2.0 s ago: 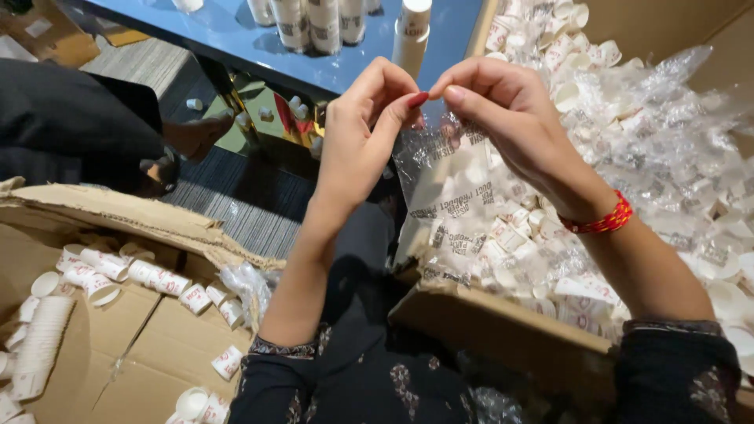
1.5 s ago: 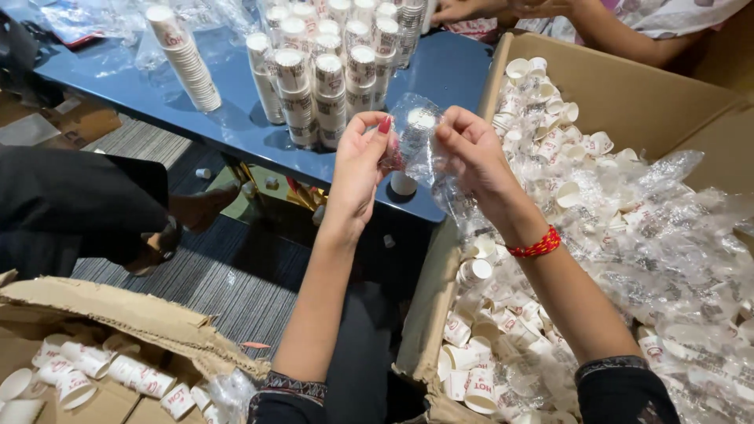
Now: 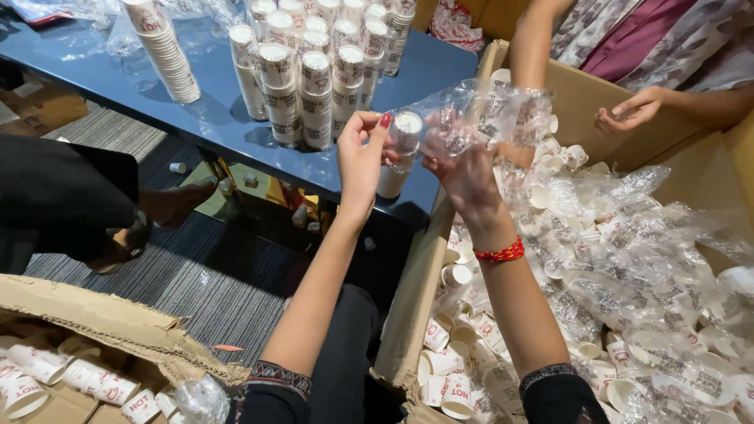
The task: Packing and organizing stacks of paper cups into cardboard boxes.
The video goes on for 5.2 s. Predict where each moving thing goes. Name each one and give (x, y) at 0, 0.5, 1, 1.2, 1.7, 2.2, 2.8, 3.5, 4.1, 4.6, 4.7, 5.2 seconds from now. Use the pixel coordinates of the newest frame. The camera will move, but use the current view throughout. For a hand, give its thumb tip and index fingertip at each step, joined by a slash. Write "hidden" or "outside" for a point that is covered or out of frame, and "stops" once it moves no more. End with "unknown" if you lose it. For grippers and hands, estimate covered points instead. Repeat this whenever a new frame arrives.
clear printed plastic sleeve: (471, 118) (416, 109) (399, 146) (425, 180) (542, 375) (603, 393) (638, 354) (670, 339) (659, 316) (612, 334) (600, 334) (533, 269)
tall stack of paper cups: (399, 153) (399, 153) (396, 162) (421, 185) outside (623, 418) (646, 364) (677, 347) (664, 321) (616, 339) (604, 339) (536, 272)
left hand: (385, 119)/(386, 124) (370, 142)/(368, 147) (366, 187)/(366, 175) (372, 177)/(368, 163) (569, 258)/(568, 243) (598, 280)/(602, 275) (555, 263)/(551, 263) (576, 275)/(585, 283) (552, 276)/(562, 265) (554, 277)/(560, 276) (562, 276)/(559, 284) (515, 250)/(527, 250)
right hand: (471, 120)/(445, 115) (421, 142)/(420, 147) (398, 187)/(393, 184) (403, 176)/(401, 165) (669, 337)/(584, 267) (650, 356)/(592, 295) (577, 277)/(559, 251) (610, 270)/(588, 256) (599, 265)/(592, 271) (580, 261)/(570, 256) (569, 260)/(564, 256) (579, 262)/(569, 256)

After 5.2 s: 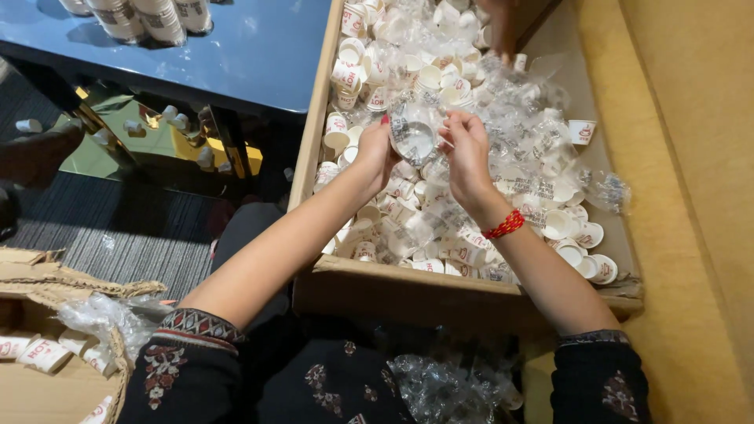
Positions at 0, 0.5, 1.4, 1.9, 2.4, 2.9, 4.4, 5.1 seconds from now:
clear printed plastic sleeve: (413, 133) (422, 152) (455, 105) outside outside outside stops
tall stack of paper cups: (413, 133) (422, 152) (456, 107) outside outside outside stops
left hand: (399, 123)/(409, 121) (400, 128)/(407, 130) (437, 165)/(436, 127) (289, 19)/(231, 7) (214, 50)/(169, 38) (220, 64)/(154, 39) (381, 226)/(362, 156) (387, 257)/(393, 179)
right hand: (453, 118)/(445, 116) (428, 126)/(420, 124) (433, 136)/(421, 130) (378, 162)/(377, 136) (365, 192)/(360, 175) (383, 252)/(362, 224) (359, 182)/(353, 175) (358, 197)/(336, 186)

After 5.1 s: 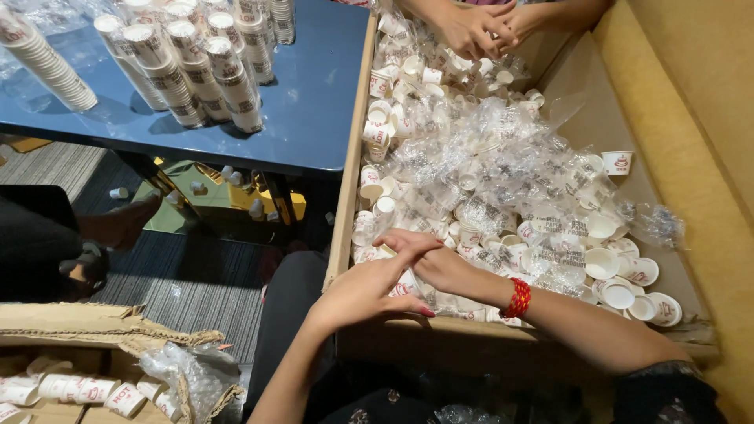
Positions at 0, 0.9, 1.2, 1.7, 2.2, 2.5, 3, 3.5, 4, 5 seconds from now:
short stack of paper cups: (401, 286) (394, 250) (396, 257) (393, 256) (392, 259) (392, 257) (394, 260) (398, 262) (393, 260) (413, 279)
white paper cup with red print: hidden hidden hidden hidden hidden hidden (434, 186) (409, 248) (417, 240) (451, 239)
left hand: (431, 312)/(431, 237) (403, 264)/(392, 228) (408, 269)/(398, 236) (405, 267)/(394, 237) (407, 266)/(394, 236) (403, 266)/(394, 236) (402, 268)/(391, 236) (407, 276)/(401, 221) (406, 271)/(393, 229) (427, 286)/(413, 249)
right hand: (399, 254)/(379, 244) (404, 279)/(400, 265) (396, 289)/(391, 281) (394, 292)/(387, 290) (393, 292)/(398, 294) (391, 287)/(395, 286) (433, 215)/(427, 199) (413, 270)/(408, 227) (420, 259)/(413, 219) (449, 213)/(436, 214)

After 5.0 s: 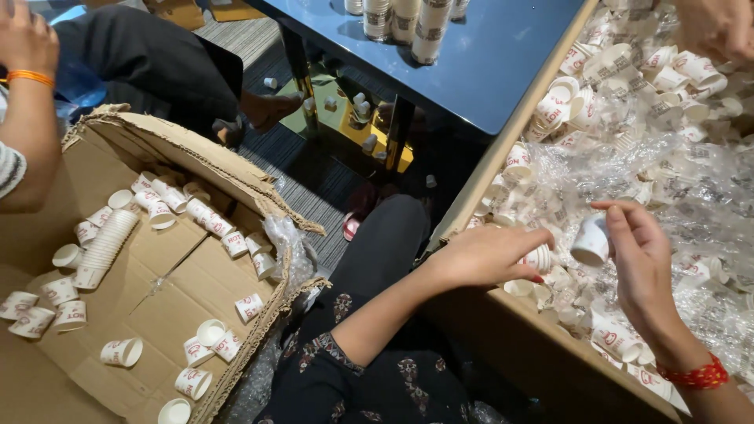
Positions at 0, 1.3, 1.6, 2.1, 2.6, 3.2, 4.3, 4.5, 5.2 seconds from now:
short stack of paper cups: (534, 258) (528, 261) (527, 252) (545, 231) (538, 241) (537, 245) (529, 230) (535, 219) (538, 230)
white paper cup with red print: hidden hidden (547, 242) (560, 223) hidden hidden hidden hidden hidden
white paper cup with red print: hidden hidden hidden hidden hidden hidden (606, 220) (647, 200) (565, 228)
white paper cup with red print: hidden hidden hidden hidden hidden hidden (558, 210) (596, 194) hidden
left hand: (547, 271)/(549, 230) (527, 281)/(535, 247) (519, 268)/(531, 238) (528, 255)/(575, 204) (534, 263)/(569, 215) (544, 270)/(555, 227) (554, 247)/(545, 216) (560, 236)/(538, 205) (563, 252)/(551, 200)
right hand: (609, 213)/(588, 208) (499, 286)/(501, 274) (547, 244)/(544, 232) (554, 226)/(547, 218) (534, 238)/(521, 235) (521, 276)/(513, 249) (629, 212)/(582, 190) (665, 190)/(626, 178) (577, 202)/(549, 206)

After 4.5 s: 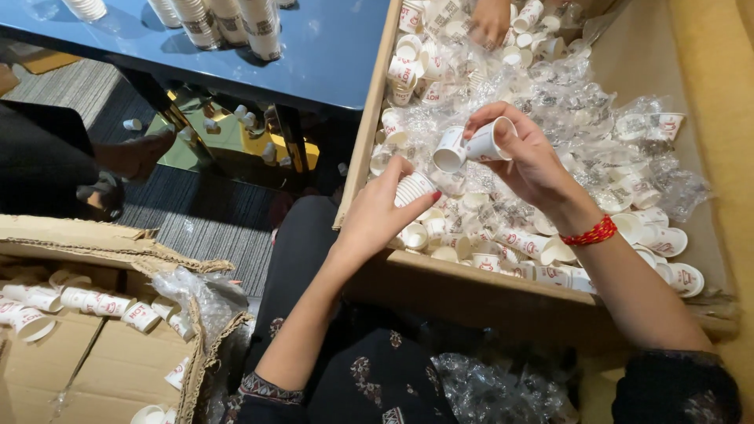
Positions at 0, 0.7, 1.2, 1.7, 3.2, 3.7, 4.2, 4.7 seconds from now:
short stack of paper cups: (412, 191) (415, 201) (420, 206) (422, 204) (434, 206) (431, 203) (428, 188) (429, 188)
white paper cup with red print: (491, 140) (445, 187) hidden hidden hidden hidden hidden hidden
left hand: (437, 199)/(411, 176) (442, 214)/(417, 168) (442, 218)/(425, 189) (440, 213)/(422, 186) (431, 224)/(434, 187) (431, 224)/(432, 174) (436, 213)/(430, 142) (433, 208)/(435, 164)
right hand: (498, 128)/(471, 126) (444, 160)/(425, 172) (420, 229)/(417, 200) (442, 214)/(436, 208) (461, 245)/(443, 219) (462, 196)/(453, 180) (443, 204)/(430, 153) (494, 163)/(479, 114)

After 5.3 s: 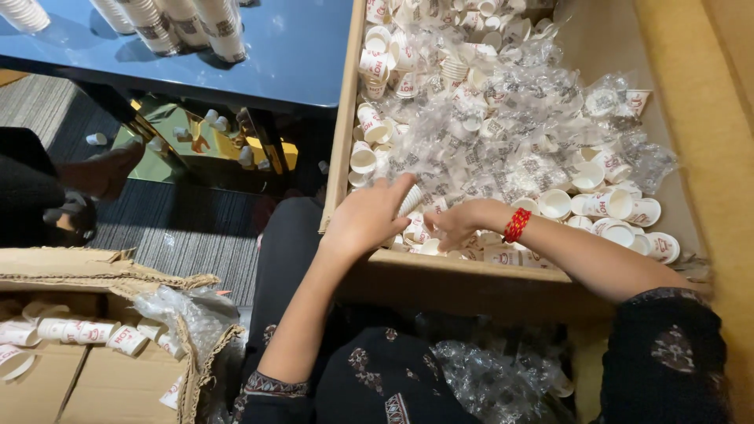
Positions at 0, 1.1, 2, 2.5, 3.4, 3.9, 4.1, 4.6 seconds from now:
short stack of paper cups: (408, 199) (409, 194) (426, 186) (416, 170) (407, 173) (409, 179) stops
white paper cup with red print: hidden (423, 235) (420, 165) (432, 137) hidden hidden hidden hidden
left hand: (406, 221)/(408, 176) (413, 215)/(412, 171) (422, 216)/(433, 154) (412, 204)/(411, 140) (407, 204)/(402, 141) (405, 211)/(401, 147) (403, 213)/(402, 149) (404, 214)/(403, 153)
right hand: (443, 253)/(434, 229) (420, 240)/(402, 223) (419, 179)/(406, 164) (437, 132)/(429, 145) (424, 154)/(412, 165) (444, 253)/(437, 243) (449, 264)/(423, 250) (421, 266)/(406, 253)

